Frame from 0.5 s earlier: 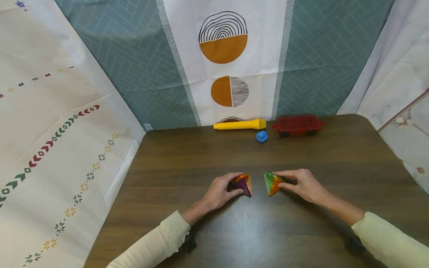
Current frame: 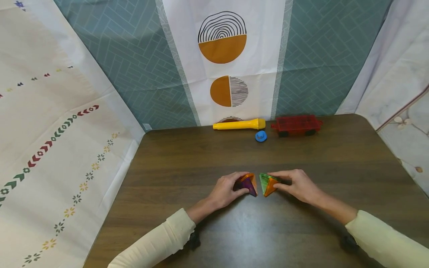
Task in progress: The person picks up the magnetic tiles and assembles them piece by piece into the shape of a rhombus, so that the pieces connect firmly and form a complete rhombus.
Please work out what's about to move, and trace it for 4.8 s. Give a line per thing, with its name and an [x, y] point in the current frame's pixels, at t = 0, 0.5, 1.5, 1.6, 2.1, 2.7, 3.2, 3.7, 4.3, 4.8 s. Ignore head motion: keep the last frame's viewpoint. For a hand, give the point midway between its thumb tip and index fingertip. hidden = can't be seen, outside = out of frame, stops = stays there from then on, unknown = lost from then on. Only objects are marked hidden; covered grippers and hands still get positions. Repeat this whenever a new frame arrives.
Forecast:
right hand: [270, 182] [267, 181] [261, 181] [260, 181] [259, 180] [256, 184] [255, 183] [255, 183] [254, 184] [264, 182]

